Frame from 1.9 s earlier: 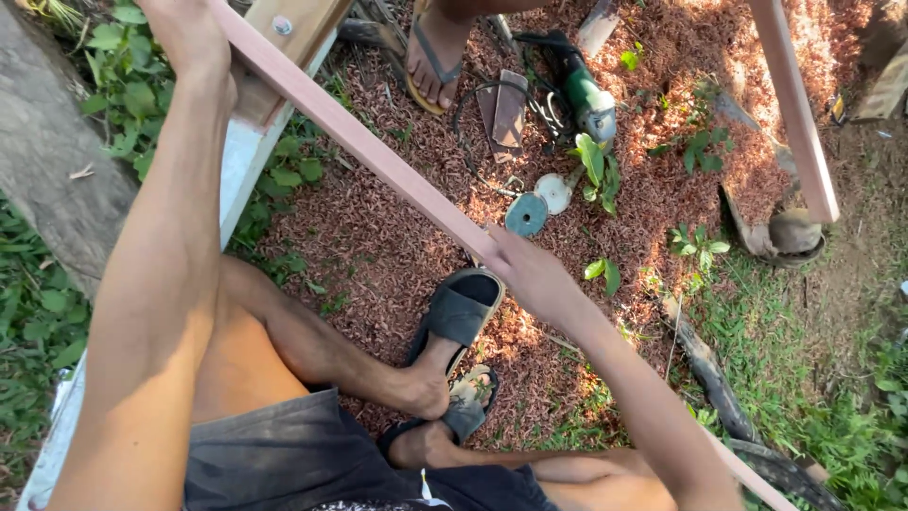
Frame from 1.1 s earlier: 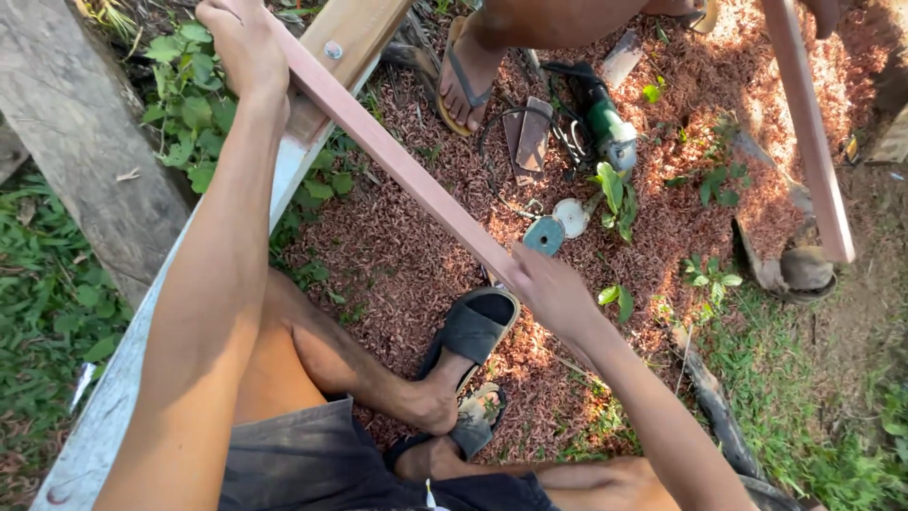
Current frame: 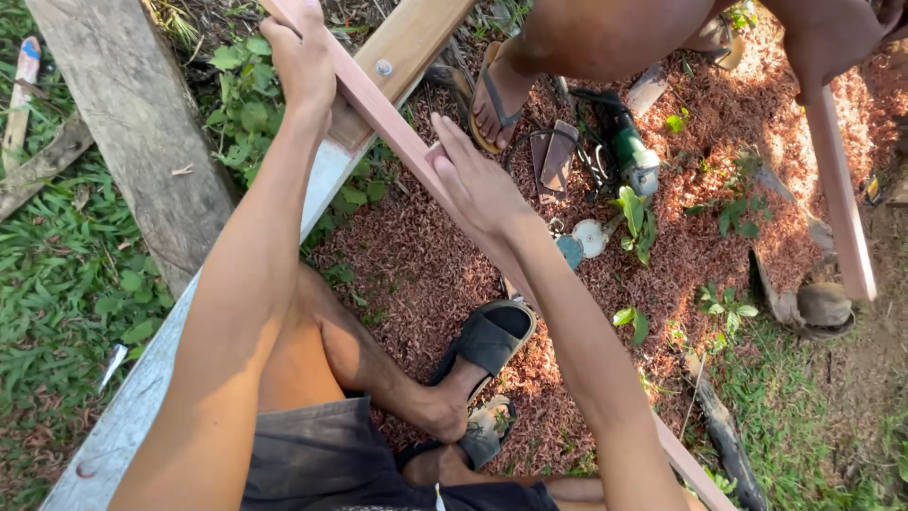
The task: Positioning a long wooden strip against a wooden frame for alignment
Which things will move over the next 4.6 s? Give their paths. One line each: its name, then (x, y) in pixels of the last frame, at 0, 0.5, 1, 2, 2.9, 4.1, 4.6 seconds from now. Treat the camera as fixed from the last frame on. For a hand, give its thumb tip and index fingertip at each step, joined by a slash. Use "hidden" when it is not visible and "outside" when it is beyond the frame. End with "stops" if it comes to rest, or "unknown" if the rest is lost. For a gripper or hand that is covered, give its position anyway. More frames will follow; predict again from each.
long pinkish wooden strip: (497, 253) (489, 244) (492, 239) (495, 246) (487, 253) (467, 241) (470, 234)
small piece of reddish sandpaper: (436, 153) hidden hidden (600, 365) (599, 359) (394, 122) (550, 313)
left hand: (308, 9)/(299, 30) (313, 12)/(301, 30) (313, 7)/(302, 31) (322, 12)/(287, 7) (320, 26)/(320, 41) (311, 19)/(315, 55) (308, 16)/(314, 49)
right hand: (444, 166)/(441, 125) (566, 321)/(561, 295) (529, 266)/(517, 241) (598, 362)/(595, 329) (601, 361)/(600, 332) (407, 139)/(415, 110) (547, 312)/(552, 276)

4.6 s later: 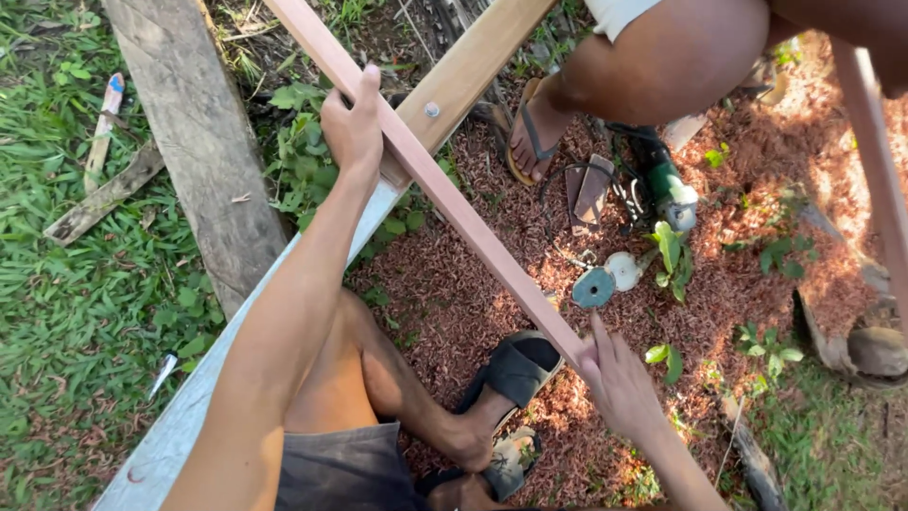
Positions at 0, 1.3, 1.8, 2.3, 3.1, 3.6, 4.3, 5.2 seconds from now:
long pinkish wooden strip: (511, 274) (489, 249) (488, 245) (507, 275) (496, 265) (477, 258) stops
small piece of reddish sandpaper: (587, 355) hidden hidden (605, 373) (580, 344) (398, 131) (451, 189) (415, 147)
left hand: (370, 68)/(371, 95) (372, 69)/(367, 108) (372, 69)/(369, 96) (367, 69)/(366, 94) (362, 67)/(363, 92) (328, 65)/(356, 94) (296, 60)/(355, 90) (293, 56)/(355, 89)
right hand: (585, 354)/(590, 316) (496, 257)/(500, 220) (503, 272)/(504, 247) (600, 380)/(598, 353) (578, 348)/(580, 313) (393, 146)/(405, 102) (441, 200)/(451, 171) (401, 157)/(418, 153)

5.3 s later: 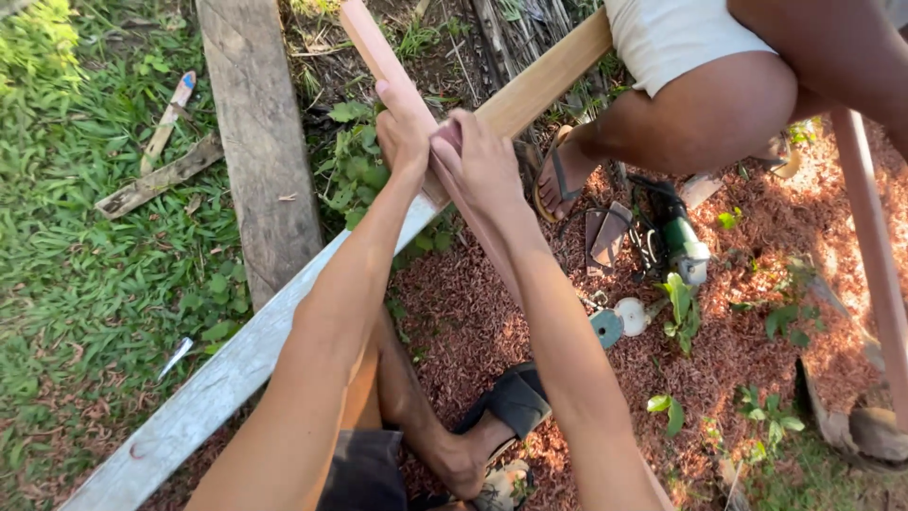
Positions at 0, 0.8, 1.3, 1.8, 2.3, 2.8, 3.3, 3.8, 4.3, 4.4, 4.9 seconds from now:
long pinkish wooden strip: (509, 281) (507, 269) (514, 271) (503, 268) (506, 263) (507, 269) (500, 264) (456, 223) (477, 245) (474, 239) (427, 199)
small piece of reddish sandpaper: (447, 136) (447, 128) (582, 358) (442, 120) (565, 334) (456, 141) (481, 196) outside (445, 169) (427, 140) outside
left hand: (378, 81)/(426, 107) (381, 79)/(415, 118) (381, 80)/(424, 116) (377, 79)/(415, 111) (378, 80)/(404, 123) (375, 79)/(421, 108) (373, 82)/(420, 113) (359, 74)/(400, 114) (367, 85)/(415, 115) (366, 82)/(412, 115) (328, 39)/(388, 86)
right hand: (439, 138)/(453, 125) (440, 132)/(455, 121) (566, 366)/(577, 331) (428, 133)/(443, 109) (558, 332)/(558, 311) (443, 148)/(457, 128) (469, 209)/(479, 182) outside (427, 167)/(443, 145) (406, 142)/(423, 124) outside

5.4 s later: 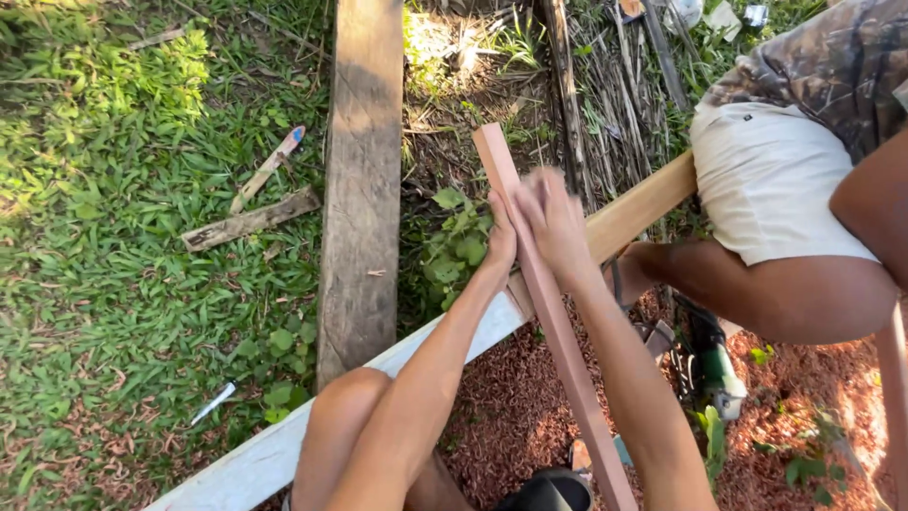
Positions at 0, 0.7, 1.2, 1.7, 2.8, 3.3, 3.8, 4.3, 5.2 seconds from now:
long pinkish wooden strip: (575, 376) (574, 371) (572, 379) (571, 376) (570, 381) (575, 373) (591, 379) (586, 363) (608, 432)
small piece of reddish sandpaper: (529, 190) (556, 288) (519, 193) (524, 211) (497, 108) (573, 332) (533, 162) (556, 190) (641, 439)
left hand: (499, 177)/(518, 208) (498, 181)/(517, 212) (497, 184)/(525, 212) (496, 180)/(521, 208) (501, 181)/(524, 212) (500, 182)/(528, 211) (518, 178)/(531, 213) (506, 179)/(514, 209) (544, 226)/(539, 222)
right hand: (515, 195)/(529, 182) (540, 289)/(556, 272) (503, 201)/(515, 189) (517, 217)/(528, 215) (484, 112)/(501, 108) (561, 326)/(572, 314) (522, 167)/(534, 160) (546, 199)/(560, 187) (616, 438)/(630, 425)

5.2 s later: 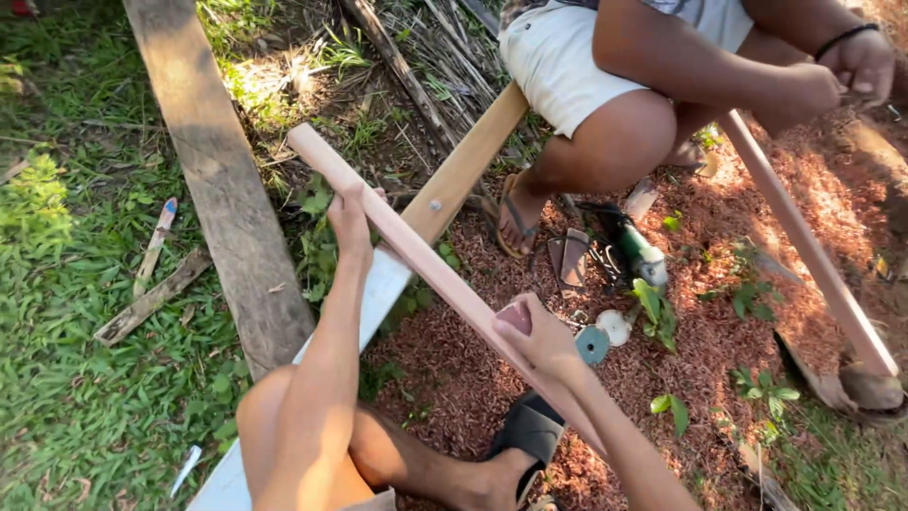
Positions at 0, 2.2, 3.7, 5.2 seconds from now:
long pinkish wooden strip: (490, 324) (661, 431) (510, 319) (511, 322)
small piece of reddish sandpaper: (515, 317) (606, 379) (520, 320) (468, 237)
right hand: (490, 324)/(508, 311) (597, 376)/(609, 383) (517, 335)/(517, 313) (460, 249)/(461, 249)

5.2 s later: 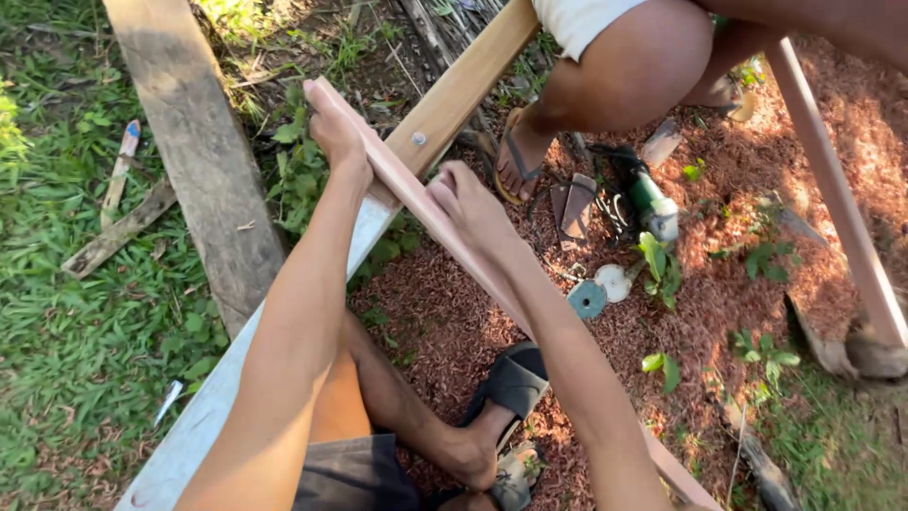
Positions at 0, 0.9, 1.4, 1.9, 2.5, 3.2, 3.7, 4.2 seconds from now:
long pinkish wooden strip: (490, 280) (464, 265) (461, 269) (396, 213) (426, 248) (461, 305) (446, 285) (417, 259)
small piece of reddish sandpaper: (443, 182) (389, 148) (425, 193) (303, 76) (413, 236) (469, 292) (404, 212) (291, 91)
left hand: (305, 89)/(341, 110) (298, 86)/(343, 108) (277, 84)/(333, 106) (275, 83)/(323, 102) (332, 146)/(336, 151) (287, 190)/(257, 149) (269, 101)/(285, 82) (266, 100)/(279, 83)
right hand: (432, 196)/(435, 195) (376, 155)/(396, 151) (410, 196)/(429, 194) (292, 77)/(319, 80) (393, 239)/(418, 238) (452, 291)/(468, 288) (395, 220)/(406, 211) (285, 107)/(291, 93)

